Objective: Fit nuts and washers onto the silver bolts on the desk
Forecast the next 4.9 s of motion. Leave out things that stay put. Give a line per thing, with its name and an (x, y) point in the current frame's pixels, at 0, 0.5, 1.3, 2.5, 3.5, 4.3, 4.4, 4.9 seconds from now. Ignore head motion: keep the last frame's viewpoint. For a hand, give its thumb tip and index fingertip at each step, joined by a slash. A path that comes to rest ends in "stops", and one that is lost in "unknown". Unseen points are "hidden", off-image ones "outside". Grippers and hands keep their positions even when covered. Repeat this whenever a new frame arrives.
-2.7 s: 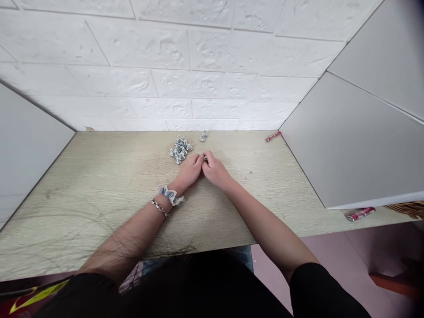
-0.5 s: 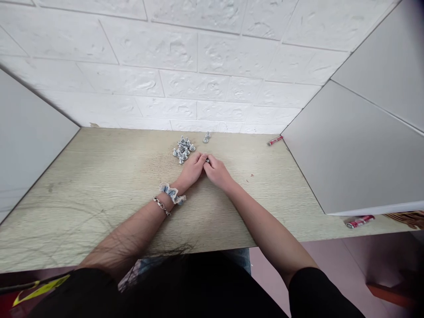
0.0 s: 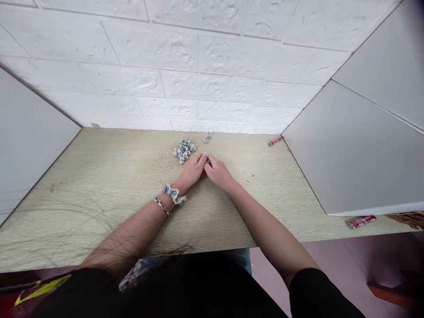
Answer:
left hand: (206, 156)/(205, 164) (206, 156)/(205, 164) (206, 156)/(205, 164) (211, 155)/(210, 159) (203, 153)/(203, 157) (202, 154)/(202, 159) (202, 154)/(202, 159) (199, 152)/(200, 156)
right hand: (205, 163)/(201, 164) (205, 163)/(201, 164) (206, 163)/(202, 164) (211, 149)/(212, 167) (205, 155)/(208, 161) (204, 154)/(209, 155) (205, 153)/(209, 155) (204, 162)/(206, 154)

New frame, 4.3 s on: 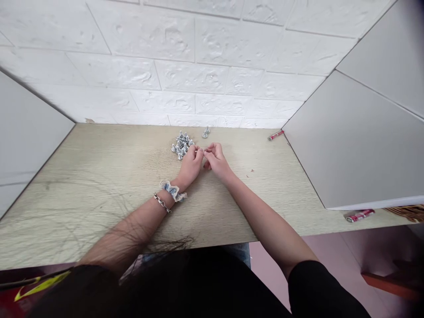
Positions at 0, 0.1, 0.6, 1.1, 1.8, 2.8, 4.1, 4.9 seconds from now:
right hand: (203, 149)/(208, 151) (204, 148)/(208, 150) (203, 158)/(205, 149) (205, 147)/(205, 163) (207, 152)/(206, 153) (205, 155)/(202, 155) (206, 158)/(200, 156) (206, 157)/(203, 158)

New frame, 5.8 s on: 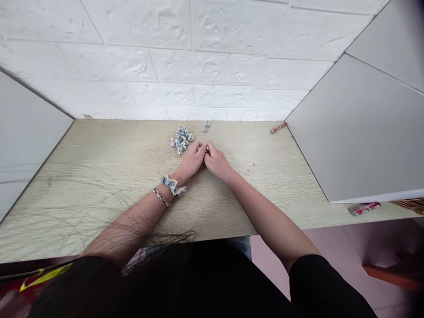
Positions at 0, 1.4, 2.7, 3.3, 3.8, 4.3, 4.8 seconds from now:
right hand: (204, 151)/(203, 153) (204, 151)/(203, 154) (205, 151)/(203, 153) (203, 153)/(201, 152) (206, 138)/(206, 157) (205, 147)/(207, 150) (209, 137)/(212, 155)

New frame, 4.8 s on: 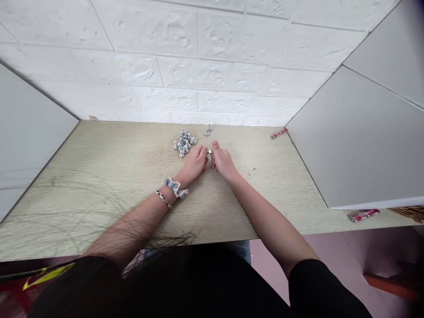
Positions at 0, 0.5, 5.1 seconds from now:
right hand: (212, 140)/(214, 158) (209, 152)/(211, 151) unknown

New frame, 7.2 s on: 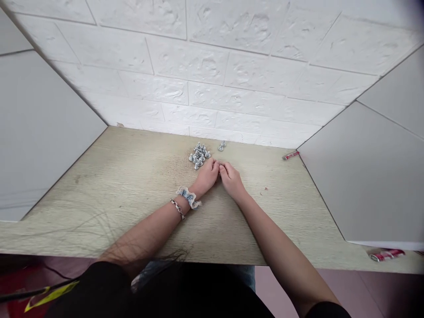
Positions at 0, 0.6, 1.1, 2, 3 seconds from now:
right hand: (221, 167)/(217, 169) (220, 173)/(218, 167) (222, 176)/(222, 172) (220, 168)/(218, 168) (221, 169)/(217, 173)

